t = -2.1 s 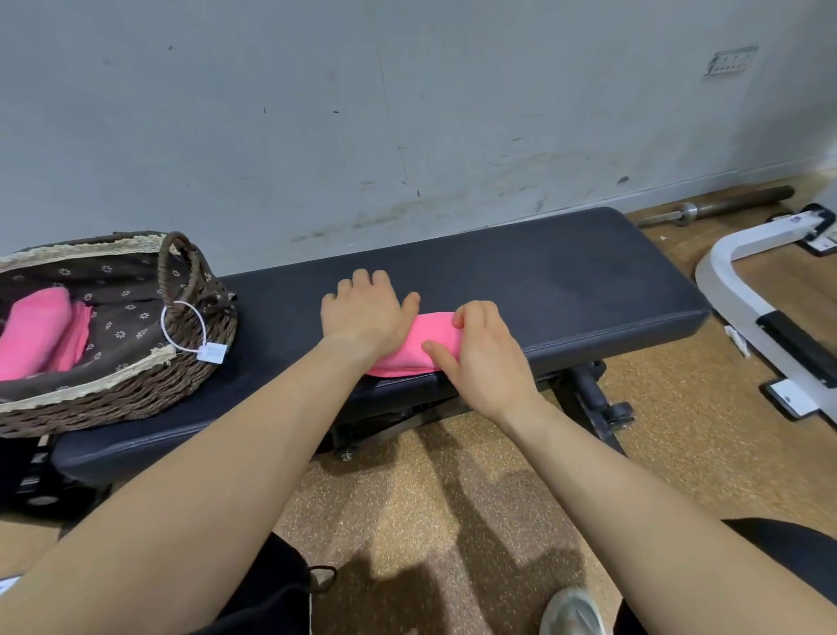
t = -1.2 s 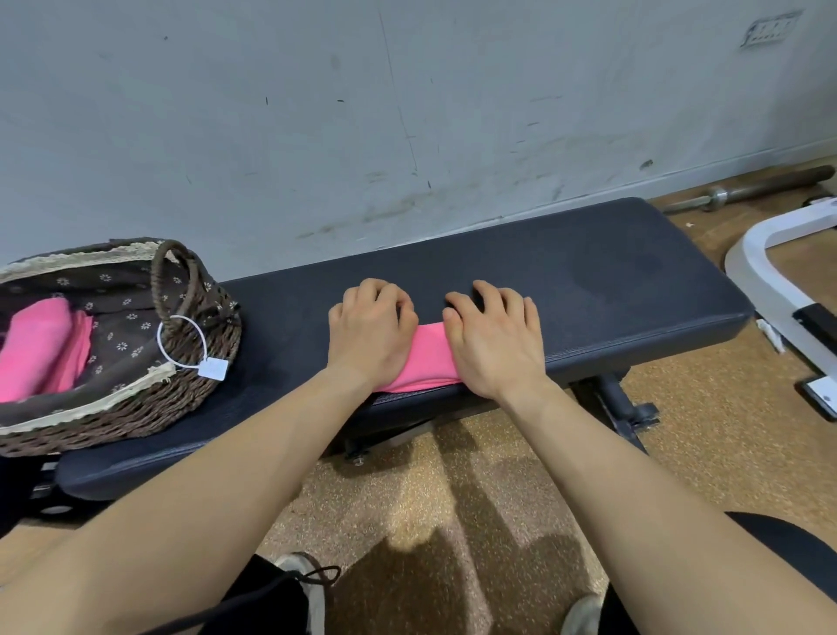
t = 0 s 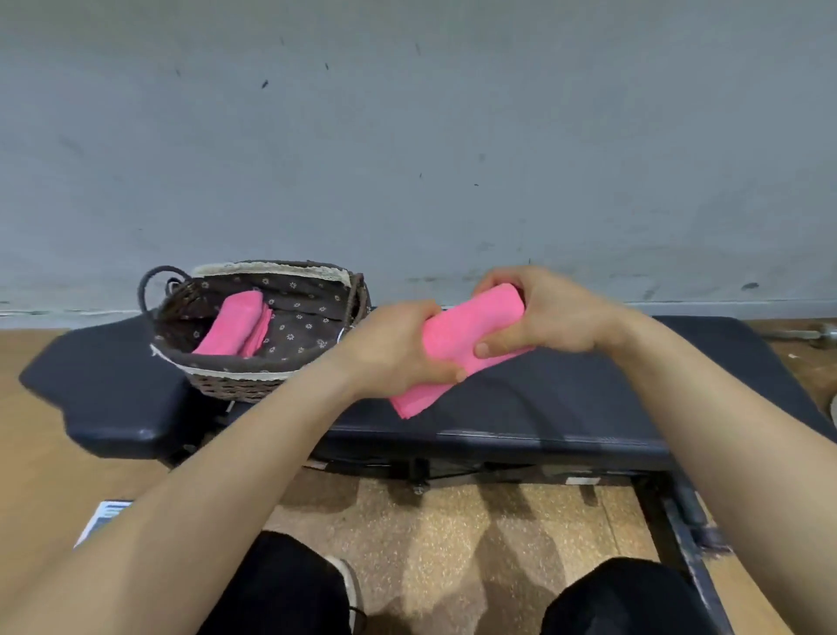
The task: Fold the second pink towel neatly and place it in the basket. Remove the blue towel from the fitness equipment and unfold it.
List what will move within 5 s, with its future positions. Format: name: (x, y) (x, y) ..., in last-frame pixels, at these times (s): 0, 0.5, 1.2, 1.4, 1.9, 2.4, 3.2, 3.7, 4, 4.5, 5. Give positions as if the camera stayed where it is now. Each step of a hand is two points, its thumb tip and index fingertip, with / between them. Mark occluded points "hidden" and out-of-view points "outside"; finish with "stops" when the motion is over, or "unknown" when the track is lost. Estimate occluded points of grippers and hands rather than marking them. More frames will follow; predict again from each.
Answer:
folded pink towel: (458, 343) (264, 287) (281, 335) (271, 337) (272, 335) (272, 325) stops
left hand: (467, 375)/(442, 343) (258, 289)/(253, 291) (238, 311)/(240, 311) (215, 332)/(245, 306) (216, 348)/(252, 321) (270, 284)/(271, 268) (528, 298)/(524, 274) (546, 253)/(534, 252) outside/(775, 78) unknown
right hand: (479, 358)/(478, 320) (280, 256)/(271, 235) (283, 309)/(284, 302) (252, 333)/(264, 306) (260, 364)/(264, 327) (308, 260)/(317, 246) (585, 318)/(594, 296) (604, 269)/(612, 258) outside unknown

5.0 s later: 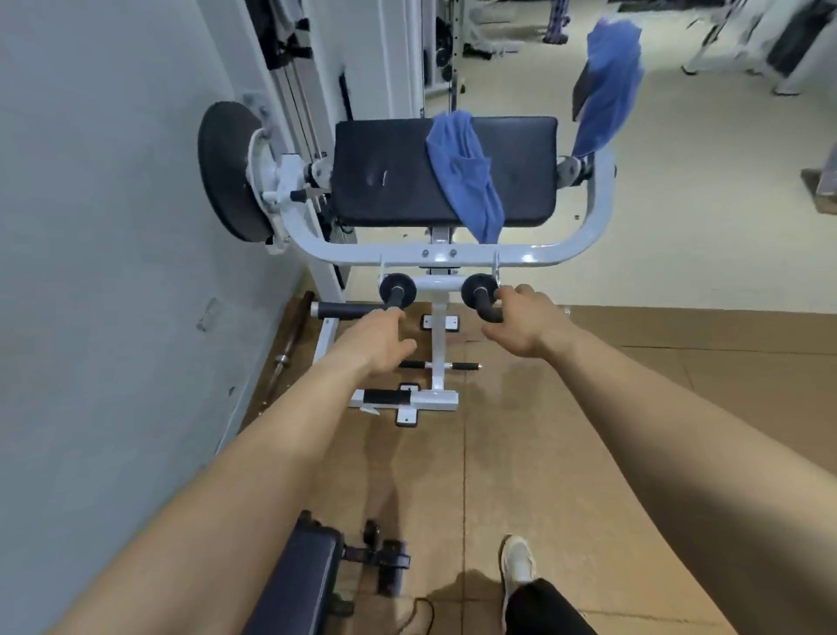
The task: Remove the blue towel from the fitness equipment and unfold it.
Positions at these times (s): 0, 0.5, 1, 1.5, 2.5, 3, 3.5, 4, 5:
blue towel: (464, 173) (464, 173) (464, 173) (464, 173) (518, 172) (504, 195) (481, 309) (490, 596) outside
left hand: (413, 338)/(403, 308) (509, 238)/(493, 223) (499, 186)/(487, 178) (495, 181)/(480, 177) (530, 148)/(526, 163) (505, 128)/(503, 159) (423, 306)/(424, 318) outside outside
right hand: (486, 326)/(499, 300) (578, 235)/(583, 220) (546, 187)/(548, 178) (505, 184)/(509, 180) (542, 151)/(559, 151) (544, 193)/(553, 182) (492, 248)/(510, 241) (447, 552)/(471, 524) outside

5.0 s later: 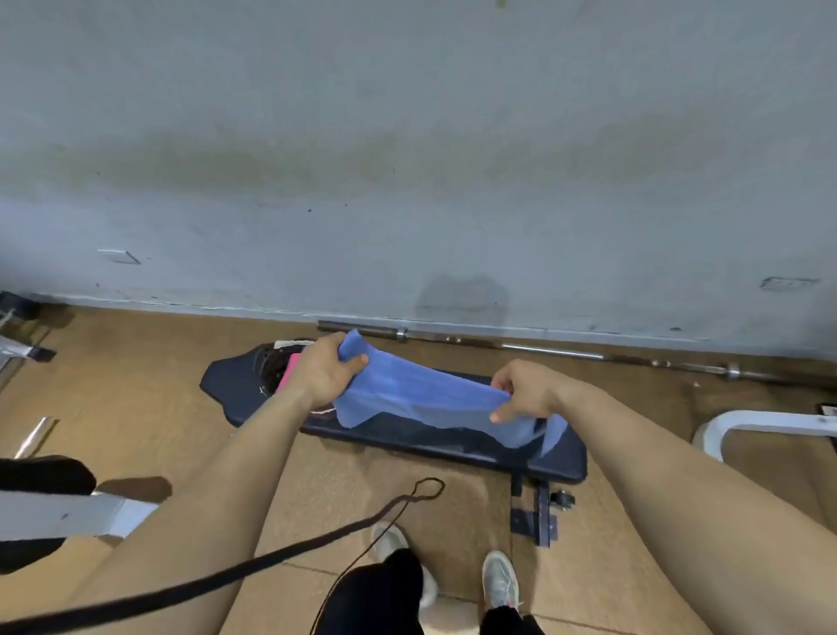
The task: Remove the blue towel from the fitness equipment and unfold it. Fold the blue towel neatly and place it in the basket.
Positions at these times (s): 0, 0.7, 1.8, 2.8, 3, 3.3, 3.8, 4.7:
blue towel: (438, 398) (364, 407) (443, 419) (439, 441) (439, 441) (451, 435) (465, 449) (489, 439)
left hand: (361, 357)/(357, 356) (315, 349)/(322, 353) (408, 358)/(406, 347) (432, 427)/(434, 409) (469, 431)/(476, 425) (500, 450)/(511, 447) (533, 409)/(526, 416) (547, 400)/(552, 381)
right hand: (490, 417)/(498, 406) (415, 423)/(431, 427) (479, 372)/(492, 366) (468, 442)/(481, 427) (489, 444)/(503, 432) (523, 452)/(520, 441) (509, 453)/(516, 453) (553, 459)/(577, 451)

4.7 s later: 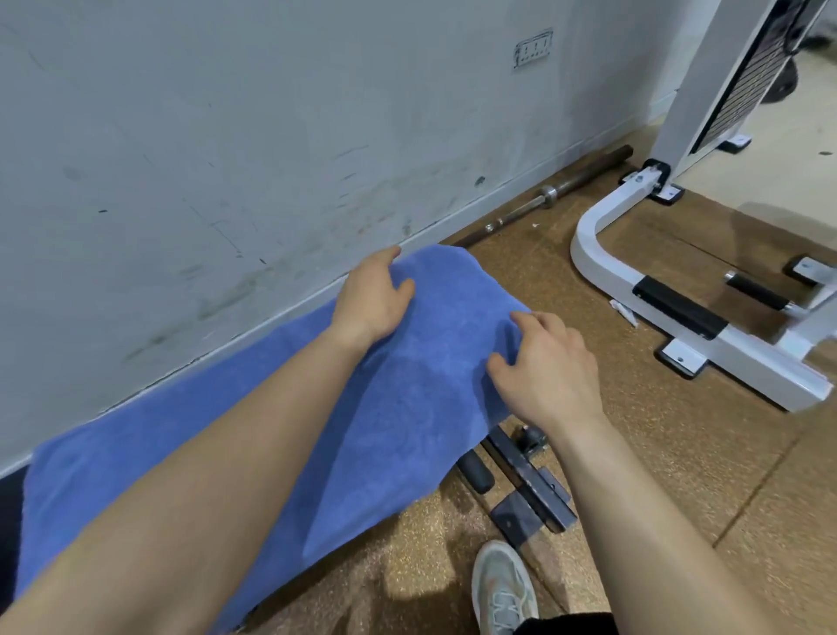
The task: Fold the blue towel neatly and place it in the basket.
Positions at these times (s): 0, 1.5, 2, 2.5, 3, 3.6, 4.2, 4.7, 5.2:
blue towel: (347, 426) (271, 462) (249, 472) (278, 489) (328, 451) (405, 375) (395, 400) (328, 484) (344, 473)
left hand: (406, 281)/(391, 249) (2, 480)/(46, 440) outside/(2, 482) outside/(36, 423) (231, 267)/(234, 281) (411, 242)/(400, 220) (406, 317)/(394, 300) (323, 399)/(326, 396) (324, 397)/(328, 396)
right hand: (496, 355)/(517, 310) outside/(73, 631) outside (107, 613)/(91, 617) (430, 363)/(423, 365) (503, 343)/(518, 311) (456, 330)/(471, 276) (361, 374)/(368, 377) (386, 379)/(391, 385)

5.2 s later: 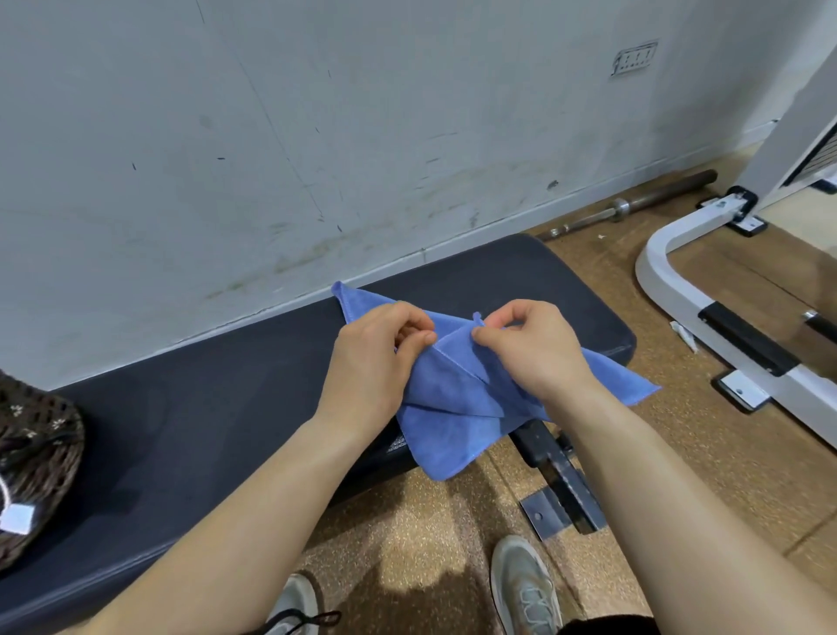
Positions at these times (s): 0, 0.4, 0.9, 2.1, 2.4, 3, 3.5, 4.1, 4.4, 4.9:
blue towel: (460, 385) (460, 390) (465, 391) (366, 507) (307, 554) (290, 554) (294, 567) (352, 400) (356, 378) (333, 359)
left hand: (427, 333)/(432, 332) (454, 320)/(447, 312) (462, 315)/(451, 304) (334, 530)/(304, 467) (194, 590)/(174, 584) (65, 622)/outside (62, 606)/(31, 599) (199, 330)/(199, 335) (213, 294)/(199, 300) (183, 303)/(173, 305)
right hand: (479, 330)/(484, 336) (454, 338)/(456, 336) (468, 337)/(465, 343) (352, 389)/(350, 406) (324, 350)/(322, 369) (482, 317)/(461, 330) (499, 368)/(481, 375) (441, 252)/(431, 255) (424, 237)/(413, 240) (438, 247)/(432, 244)

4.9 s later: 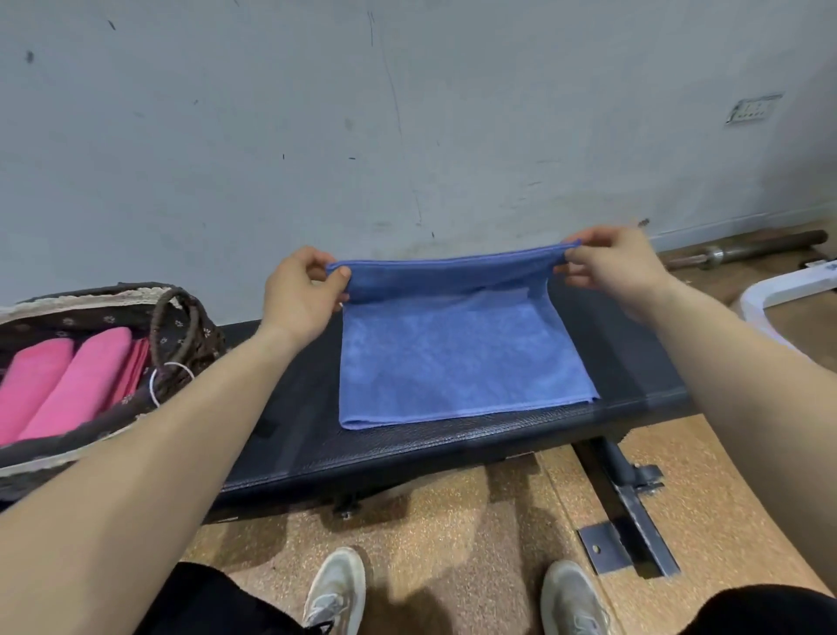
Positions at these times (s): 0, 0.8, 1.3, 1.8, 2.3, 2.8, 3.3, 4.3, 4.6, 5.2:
blue towel: (458, 340) (464, 371) (467, 373) (460, 367) (465, 386) (458, 387) (421, 387) (492, 393) (477, 390) (473, 398)
left hand: (342, 269)/(336, 269) (339, 432)/(340, 426) (392, 391)/(370, 401) (446, 353)/(434, 316) (389, 367)/(379, 332) (358, 376)/(342, 376) (386, 295)/(372, 279) (474, 338)/(485, 329) (463, 370)/(462, 333) (468, 392)/(469, 343)
right hand: (568, 255)/(567, 251) (602, 393)/(590, 391) (579, 379)/(578, 385) (463, 357)/(476, 313) (517, 374)/(535, 328) (471, 421)/(463, 386) (405, 393)/(405, 384) (538, 342)/(524, 321) (487, 384)/(497, 333) (490, 372)/(490, 324)

